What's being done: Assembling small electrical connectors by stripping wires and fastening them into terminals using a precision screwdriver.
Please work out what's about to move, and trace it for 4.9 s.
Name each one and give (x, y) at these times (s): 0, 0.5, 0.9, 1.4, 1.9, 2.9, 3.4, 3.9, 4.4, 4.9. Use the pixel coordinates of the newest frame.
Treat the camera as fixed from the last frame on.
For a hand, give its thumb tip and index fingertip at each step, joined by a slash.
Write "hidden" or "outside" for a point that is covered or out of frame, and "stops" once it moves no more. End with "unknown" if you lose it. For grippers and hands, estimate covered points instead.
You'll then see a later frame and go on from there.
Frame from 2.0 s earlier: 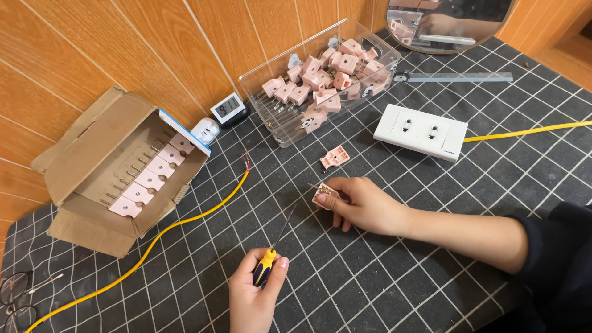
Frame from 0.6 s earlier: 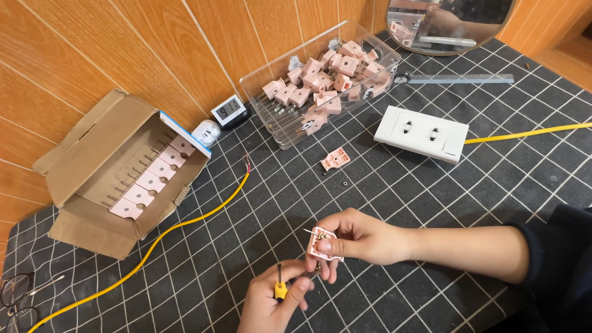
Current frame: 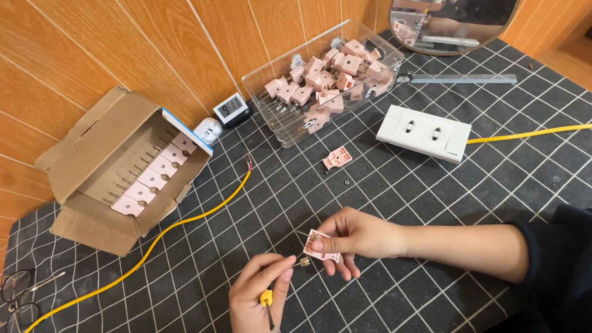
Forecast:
yellow and blue screwdriver: (266, 300) (281, 304) (286, 300) (250, 251) (274, 258) (272, 255) (256, 246) (263, 259) (256, 254) (255, 249)
pink plug body with prongs: (321, 245) (327, 263) (324, 266) (321, 211) (326, 203) (321, 206) (321, 205) (323, 204) (328, 180) (345, 148)
metal prong with brass terminal: (302, 263) (314, 272) (311, 270) hidden hidden hidden hidden hidden hidden hidden
left hand: (288, 269)/(296, 257) (300, 274)/(309, 266) (301, 273)/(307, 263) (266, 263)/(256, 267) (285, 266)/(274, 255) (276, 268)/(276, 254) (278, 264)/(270, 245) (270, 263)/(269, 245) (270, 255)/(276, 242) (265, 252)/(267, 237)
right hand: (314, 249)/(310, 261) (314, 264)/(330, 278) (319, 277)/(325, 281) (317, 218)/(316, 228) (321, 210)/(319, 215) (320, 217)/(317, 210) (319, 216)/(312, 206) (321, 213)/(326, 220) (327, 189)/(328, 196) (339, 145)/(331, 156)

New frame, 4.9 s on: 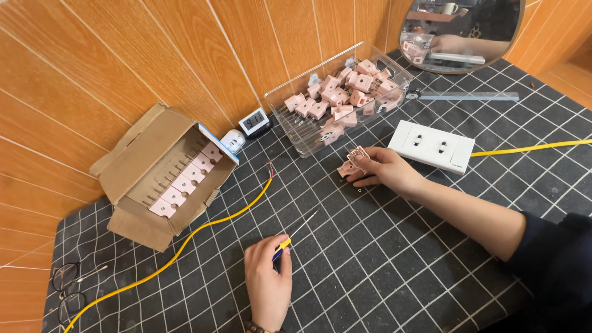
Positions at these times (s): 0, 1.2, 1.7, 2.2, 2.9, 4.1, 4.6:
yellow and blue screwdriver: (286, 243) (265, 239) stops
pink plug body with prongs: (359, 158) (335, 232) (334, 226) (327, 246) (327, 241) (338, 215) (337, 214)
pink plug cover: (348, 169) (316, 250) (310, 252) (324, 257) (329, 239) hidden hidden
left hand: (286, 251)/(288, 237) (315, 266)/(307, 255) (320, 269)/(301, 238) (330, 267)/(314, 243) (341, 273)/(326, 245) (322, 262)/(317, 247) (315, 266)/(310, 265)
right hand: (353, 156)/(346, 166) (336, 234)/(310, 234) (334, 229)/(319, 234) (330, 242)/(313, 250) (329, 255)/(312, 245) (341, 217)/(323, 213) (334, 219)/(326, 216)

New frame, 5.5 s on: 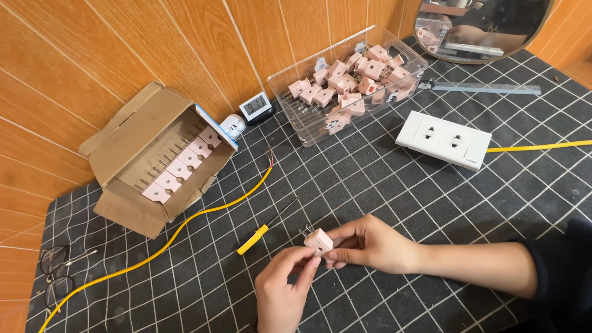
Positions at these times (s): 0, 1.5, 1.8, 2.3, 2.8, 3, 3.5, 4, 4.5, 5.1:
pink plug body with prongs: (319, 242) (317, 255) (299, 245) (305, 246) (313, 250) (321, 257) (326, 264) (322, 260) (319, 255) (322, 252)
left hand: (316, 258)/(315, 251) (323, 264)/(321, 253) (299, 247)/(302, 238) (304, 249)/(308, 247) (313, 254)/(314, 249) (322, 263)/(321, 248) (329, 274)/(319, 252) (325, 269)/(314, 251) (324, 266)/(313, 249) (317, 261)/(321, 243)
right hand: (329, 260)/(312, 248) (332, 276)/(313, 263) (334, 246)/(327, 229) (335, 251)/(331, 242) (334, 252)/(334, 249) (330, 252)/(330, 248) (331, 255)/(326, 259) (333, 253)/(327, 259) (331, 271)/(322, 260) (332, 268)/(325, 258)

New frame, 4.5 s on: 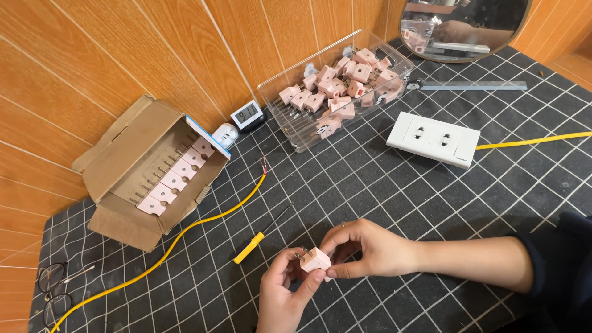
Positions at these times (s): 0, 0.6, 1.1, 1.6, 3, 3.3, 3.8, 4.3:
yellow and blue screwdriver: (257, 239) (257, 239) (264, 240) (286, 248) (292, 250) (291, 249) (288, 252) (295, 252)
pink plug body with prongs: (315, 261) (318, 258) (330, 206) (331, 201) (328, 203) (329, 203) (328, 206) (331, 199)
left hand: (321, 271)/(310, 255) (312, 268)/(316, 249) (262, 255)/(263, 232) (288, 258)/(282, 244) (287, 260)/(287, 244) (287, 258)/(288, 244) (278, 261)/(278, 238) (298, 263)/(293, 248)
right hand: (327, 277)/(317, 266) (328, 274)/(322, 263) (332, 214)/(332, 211) (335, 213)/(331, 204) (331, 219)/(334, 207) (331, 219)/(333, 207) (330, 221)/(332, 211) (332, 213)/(335, 202)

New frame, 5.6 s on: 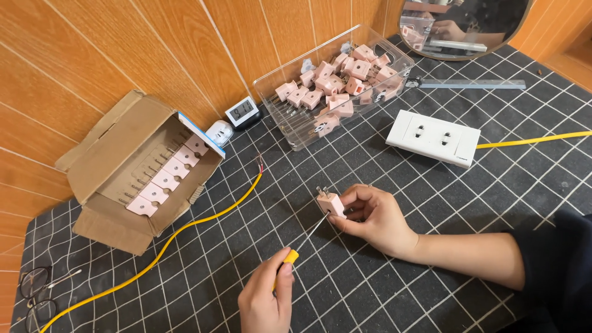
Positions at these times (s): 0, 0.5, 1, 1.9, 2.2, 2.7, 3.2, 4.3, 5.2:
pink plug body with prongs: (331, 204) (330, 209) (330, 205) (328, 210) (332, 208) (328, 220) (329, 224) (328, 196) (332, 198)
left hand: (287, 267)/(288, 250) (287, 262)/(287, 251) (285, 263)/(284, 248) (291, 263)/(294, 261) (284, 261)/(297, 256) (290, 267)/(294, 249) (305, 269)/(295, 261) (282, 267)/(295, 251) (292, 255)/(290, 239)
right hand: (332, 221)/(337, 209) (331, 227)/(333, 212) (330, 224)/(333, 211) (328, 227)/(328, 215) (333, 227)/(333, 206) (331, 236)/(335, 217) (327, 239)/(329, 230) (335, 216)/(332, 203) (332, 210)/(334, 198)

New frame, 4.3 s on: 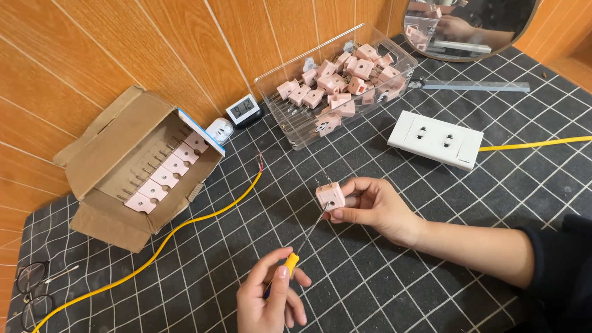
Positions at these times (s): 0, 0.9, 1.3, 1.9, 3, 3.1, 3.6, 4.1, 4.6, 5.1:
yellow and blue screwdriver: (292, 261) (287, 249) (287, 253) (287, 253) (287, 253) (287, 253) (287, 253) (287, 253) (287, 253) hidden
pink plug body with prongs: (330, 197) (334, 198) (330, 253) (180, 212) (113, 197) (117, 192) (113, 178) (108, 182) (113, 183) (113, 183)
left hand: (281, 267)/(295, 251) (291, 255)/(290, 239) (325, 278)/(308, 246) (176, 232)/(155, 217) (150, 192)/(146, 197) (151, 192)/(146, 195) (151, 187)/(129, 181) (149, 186)/(132, 186) (245, 175)/(254, 187) (291, 96)/(301, 94)
right hand: (336, 216)/(333, 203) (333, 210)/(335, 198) (331, 266)/(322, 246) (326, 256)/(319, 254) (330, 260)/(321, 259) (330, 259)/(322, 259) stops

